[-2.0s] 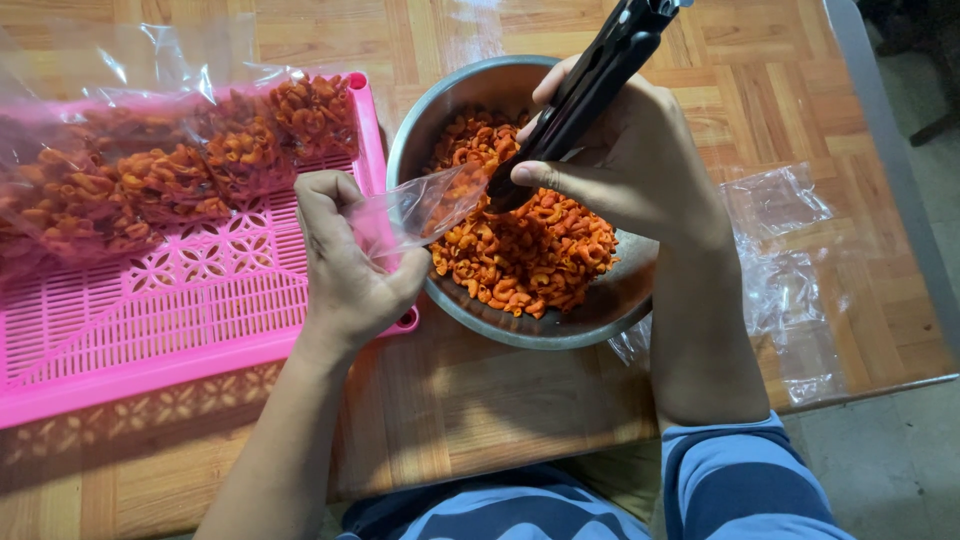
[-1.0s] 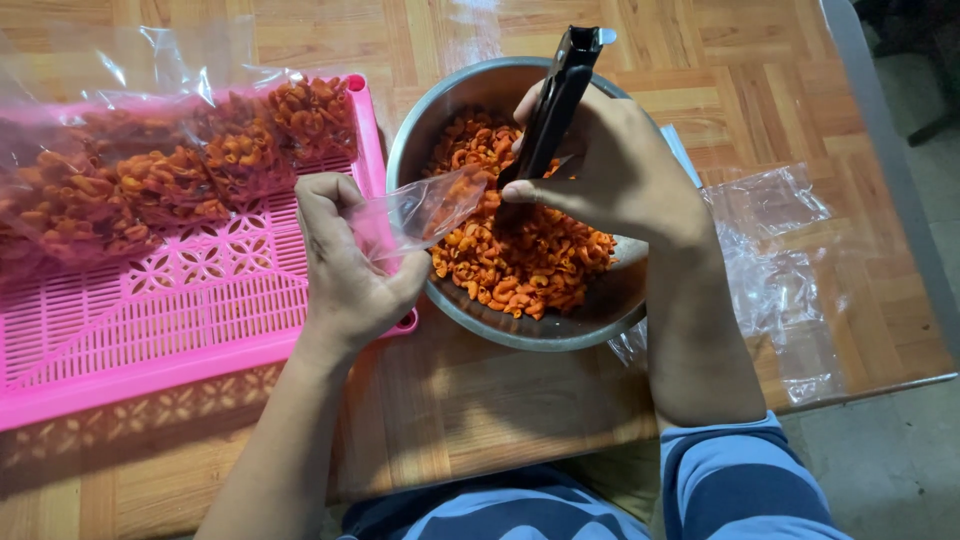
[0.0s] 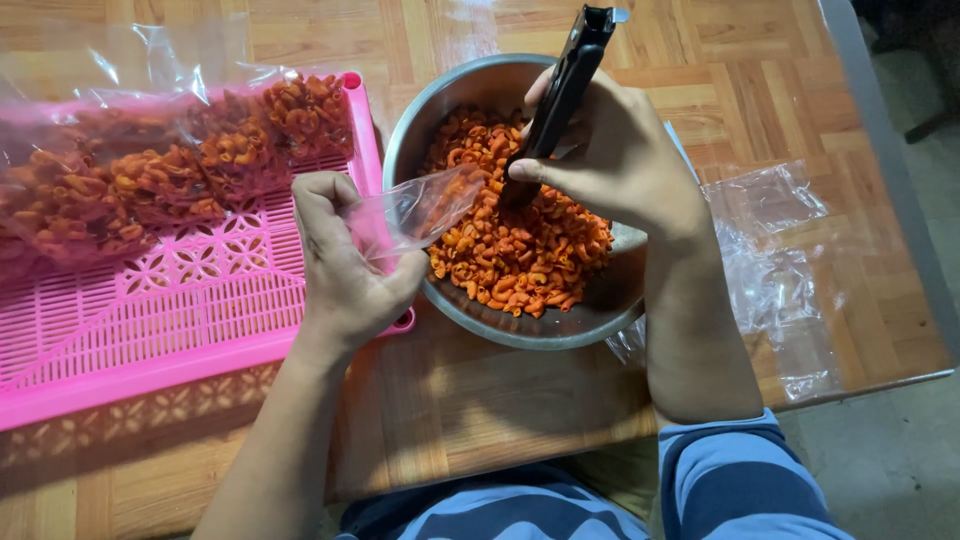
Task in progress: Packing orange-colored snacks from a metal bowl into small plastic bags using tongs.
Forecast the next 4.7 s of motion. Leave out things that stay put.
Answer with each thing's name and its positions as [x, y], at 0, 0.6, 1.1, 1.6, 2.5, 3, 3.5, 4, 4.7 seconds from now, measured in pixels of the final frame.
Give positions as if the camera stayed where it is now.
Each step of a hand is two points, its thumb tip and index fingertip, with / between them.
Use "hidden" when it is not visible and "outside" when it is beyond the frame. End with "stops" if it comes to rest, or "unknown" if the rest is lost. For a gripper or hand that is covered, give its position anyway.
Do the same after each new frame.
black kitchen tongs: [561, 102] [600, 82] [650, 72] [674, 67] [689, 64] [722, 93] [683, 108] [653, 164] [694, 139]
small clear plastic bag: [408, 213] [408, 214] [408, 213] [406, 214] [407, 213] [407, 213] [394, 216] [418, 235] [404, 192]
left hand: [399, 247]/[355, 216] [398, 247]/[354, 215] [399, 248]/[353, 215] [397, 248]/[353, 217] [397, 247]/[353, 215] [397, 249]/[350, 214] [394, 250]/[341, 216] [406, 255]/[356, 224] [414, 258]/[302, 163]
right hand: [507, 175]/[528, 112] [532, 146]/[568, 76] [560, 131]/[618, 48] [574, 116]/[642, 42] [583, 110]/[661, 31] [635, 137]/[742, 39] [577, 157]/[669, 54] [497, 236]/[572, 141] [532, 226]/[637, 89]

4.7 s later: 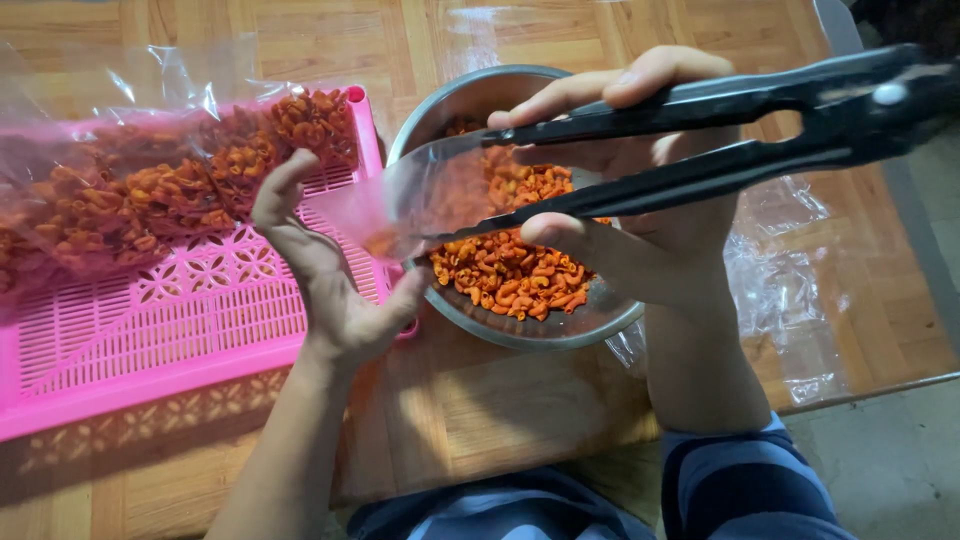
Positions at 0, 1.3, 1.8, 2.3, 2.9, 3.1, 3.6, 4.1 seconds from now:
black kitchen tongs: [675, 147] [728, 171] [728, 205] [787, 84] [617, 111] [604, 108] stops
small clear plastic bag: [405, 201] [401, 191] [409, 203] [399, 173] [399, 189] [403, 195] stops
left hand: [415, 264]/[308, 175] [310, 187]/[341, 194] [328, 190]/[356, 199] [314, 186]/[333, 203] [312, 183]/[337, 192] [314, 184]/[338, 204] stops
right hand: [525, 232]/[620, 101] [601, 212]/[749, 143] [581, 282]/[709, 146] [734, 136]/[767, 37] [574, 139]/[622, 72] [559, 148]/[598, 90] stops

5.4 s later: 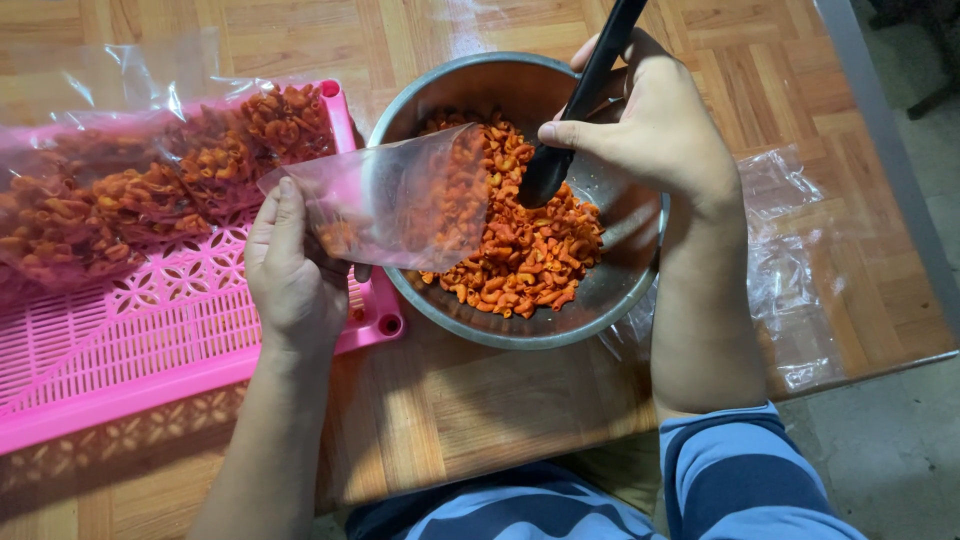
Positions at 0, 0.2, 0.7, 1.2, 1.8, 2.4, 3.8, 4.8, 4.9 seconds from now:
black kitchen tongs: [591, 87] [590, 88] [588, 90] [588, 89] [594, 87] [593, 88] [569, 107] stops
right hand: [543, 135]/[577, 71] [542, 136]/[577, 72] [541, 135]/[577, 74] [543, 135]/[577, 71] [546, 134]/[581, 68] [544, 136]/[581, 69] [527, 163]/[558, 94] [527, 164]/[549, 103] [526, 163]/[548, 106]

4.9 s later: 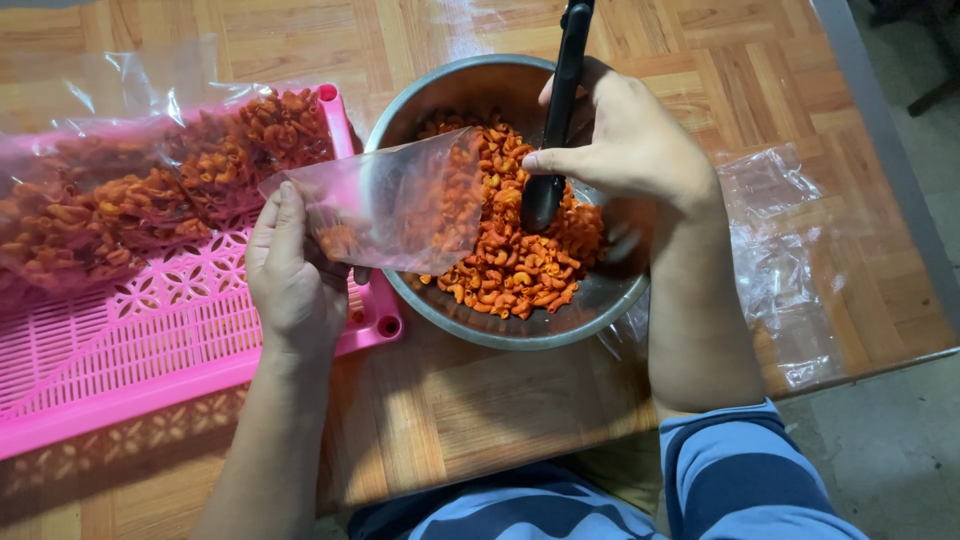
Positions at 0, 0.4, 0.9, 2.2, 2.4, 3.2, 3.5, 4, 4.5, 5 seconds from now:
black kitchen tongs: [561, 108] [549, 117] [549, 116] [611, 80] [633, 65] [661, 54] [714, 43] [727, 112] [699, 151] [731, 127]
right hand: [522, 164]/[544, 108] [515, 176]/[535, 116] [516, 175]/[534, 117] [564, 110]/[610, 42] [579, 94]/[636, 29] [596, 75]/[658, 22] [684, 22]/outside [654, 141]/[794, 29] [565, 214]/[689, 101] [697, 149]/[860, 30]

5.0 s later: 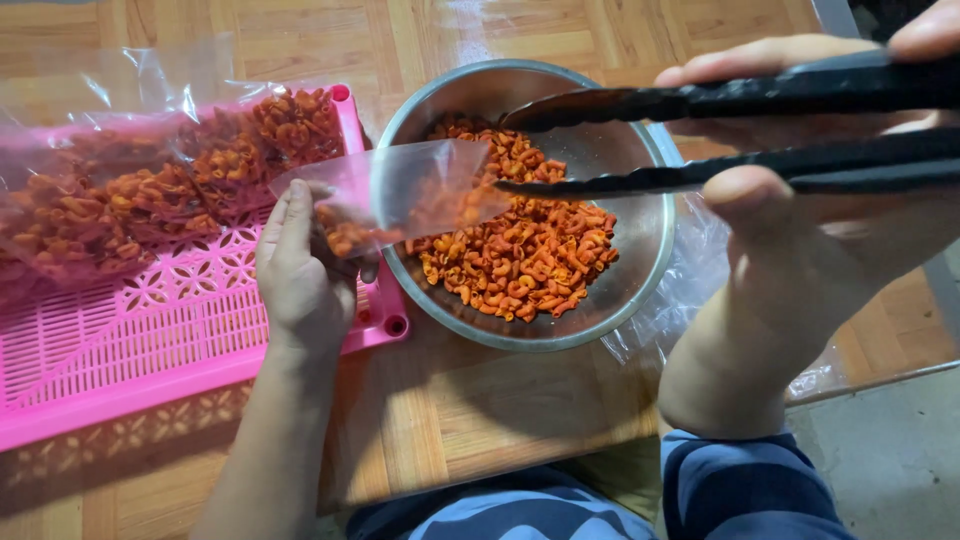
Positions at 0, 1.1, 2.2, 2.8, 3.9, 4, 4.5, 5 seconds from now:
black kitchen tongs: [750, 135] [762, 84] [646, 60] [579, 154] [615, 192] [638, 199] [644, 74] [594, 89]
small clear plastic bag: [390, 195] [392, 198] [396, 188] [374, 173] [388, 170] [388, 165] [374, 160] [374, 170]
left hand: [300, 190]/[327, 196] [293, 187]/[320, 190] [290, 188]/[327, 190] [255, 201]/[288, 194] [293, 192]/[321, 190] [282, 193]/[311, 186] [289, 190]/[319, 184] [294, 191]/[324, 185]
right hand: [716, 156]/[879, 44] [708, 104]/[823, 4] [589, 79]/[644, 22] [538, 222]/[533, 114] [548, 350]/[529, 149] [587, 329]/[578, 121] [583, 124]/[639, 28] [549, 135]/[588, 67]

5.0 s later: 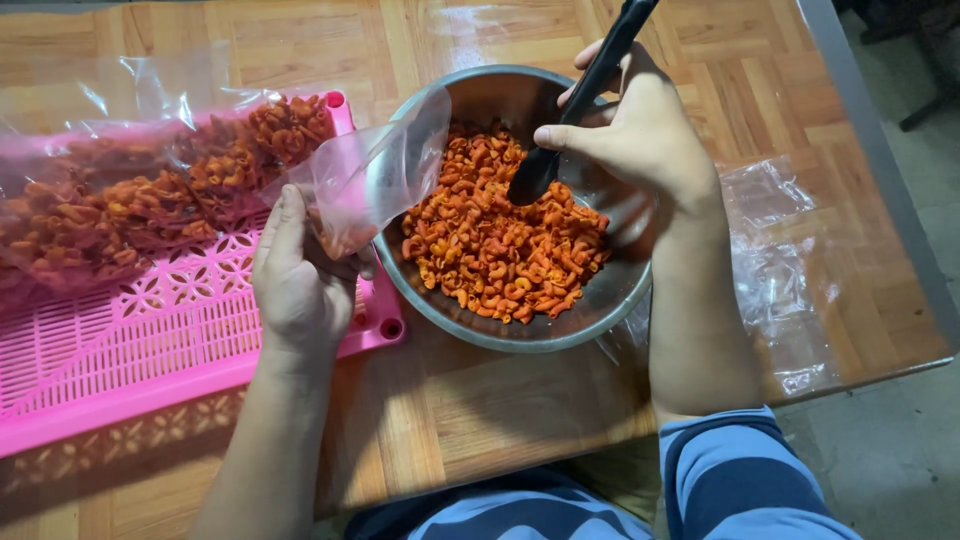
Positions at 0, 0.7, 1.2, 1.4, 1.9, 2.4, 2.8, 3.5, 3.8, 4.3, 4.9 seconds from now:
black kitchen tongs: [585, 93] [582, 100] [604, 86] [603, 86] [602, 87] [639, 67] [681, 65] [667, 72] stops
right hand: [541, 138]/[579, 72] [541, 143]/[571, 89] [557, 126]/[595, 67] [554, 127]/[593, 67] [554, 128]/[591, 66] [582, 90]/[642, 30] [611, 95]/[685, 23] [600, 101]/[672, 30] stops

